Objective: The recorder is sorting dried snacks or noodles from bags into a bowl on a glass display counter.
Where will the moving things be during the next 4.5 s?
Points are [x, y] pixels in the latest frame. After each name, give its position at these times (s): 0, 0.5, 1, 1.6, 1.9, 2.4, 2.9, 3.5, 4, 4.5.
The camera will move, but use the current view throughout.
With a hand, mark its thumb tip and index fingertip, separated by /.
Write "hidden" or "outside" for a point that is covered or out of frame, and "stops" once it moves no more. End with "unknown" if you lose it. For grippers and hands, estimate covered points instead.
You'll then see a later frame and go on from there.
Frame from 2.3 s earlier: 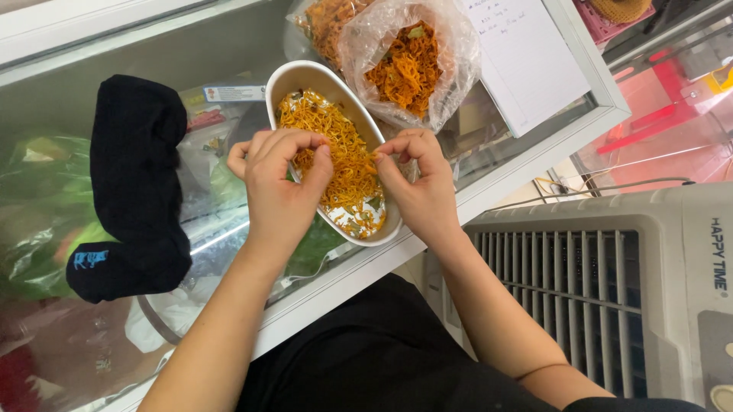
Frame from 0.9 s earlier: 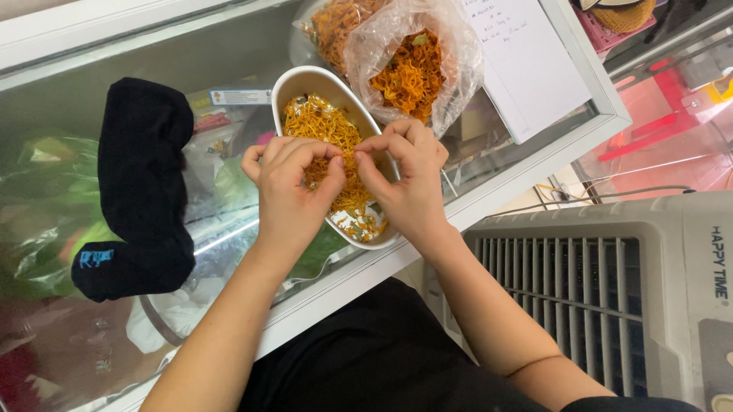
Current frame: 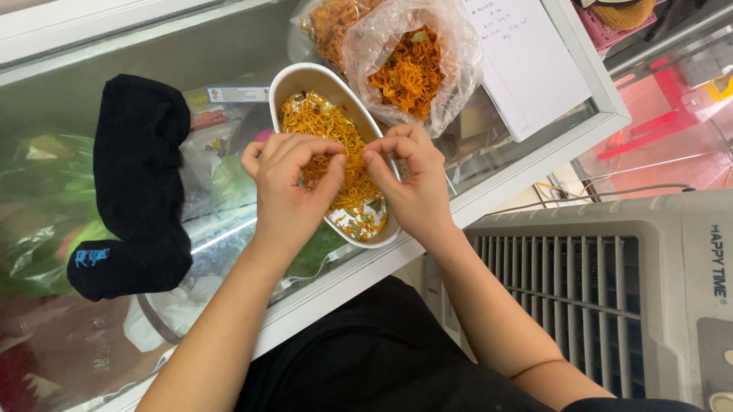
left hand: [342, 162]/[336, 156] [351, 168]/[345, 160] [323, 145]/[318, 145] [336, 153]/[333, 148] [345, 159]/[342, 155] [344, 160]/[335, 150] [343, 159]/[331, 146] [343, 160]/[341, 151] [337, 163]/[335, 159] [346, 169]/[343, 163]
right hand: [369, 156]/[372, 150] [363, 161]/[367, 157] [383, 153]/[386, 150] [377, 163]/[377, 151] [364, 169]/[365, 154] [370, 164]/[378, 160] [351, 181]/[362, 162] [364, 169]/[370, 165] [360, 176]/[366, 163] [361, 168]/[363, 159]

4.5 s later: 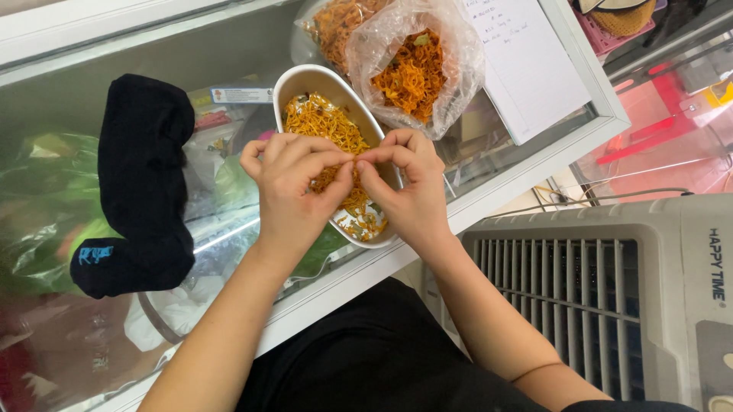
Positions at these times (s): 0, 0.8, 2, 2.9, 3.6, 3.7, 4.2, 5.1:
small orange dried snack piece: hidden hidden hidden [414, 93] [353, 156] stops
left hand: [349, 169]/[345, 163] [356, 177]/[348, 171] [327, 161]/[329, 153] [325, 163]/[331, 161] [345, 160]/[342, 157] [345, 162]/[341, 159] [348, 169]/[340, 169] [351, 168]/[346, 162]
right hand: [363, 168]/[366, 159] [363, 171]/[369, 167] [393, 137]/[399, 131] [420, 100]/[426, 95] [363, 169]/[368, 160] [362, 172]/[366, 160] [380, 149]/[384, 143] [372, 160]/[369, 158]

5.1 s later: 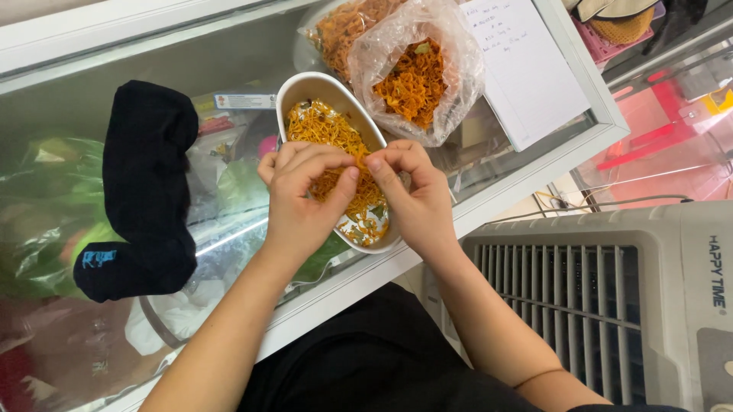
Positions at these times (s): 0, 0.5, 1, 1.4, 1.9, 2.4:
small orange dried snack piece: [361, 164] [363, 168] [338, 162] [355, 164] [359, 168] [362, 169]
left hand: [354, 174]/[349, 167] [351, 181]/[343, 176] [339, 173]/[331, 168] [347, 174]/[341, 169] [353, 180]/[347, 172] [353, 177]/[350, 170]
right hand: [375, 165]/[371, 163] [381, 163]/[378, 160] [402, 158]/[399, 156] [366, 176]/[370, 162] [362, 179]/[368, 166] [369, 176]/[375, 171]

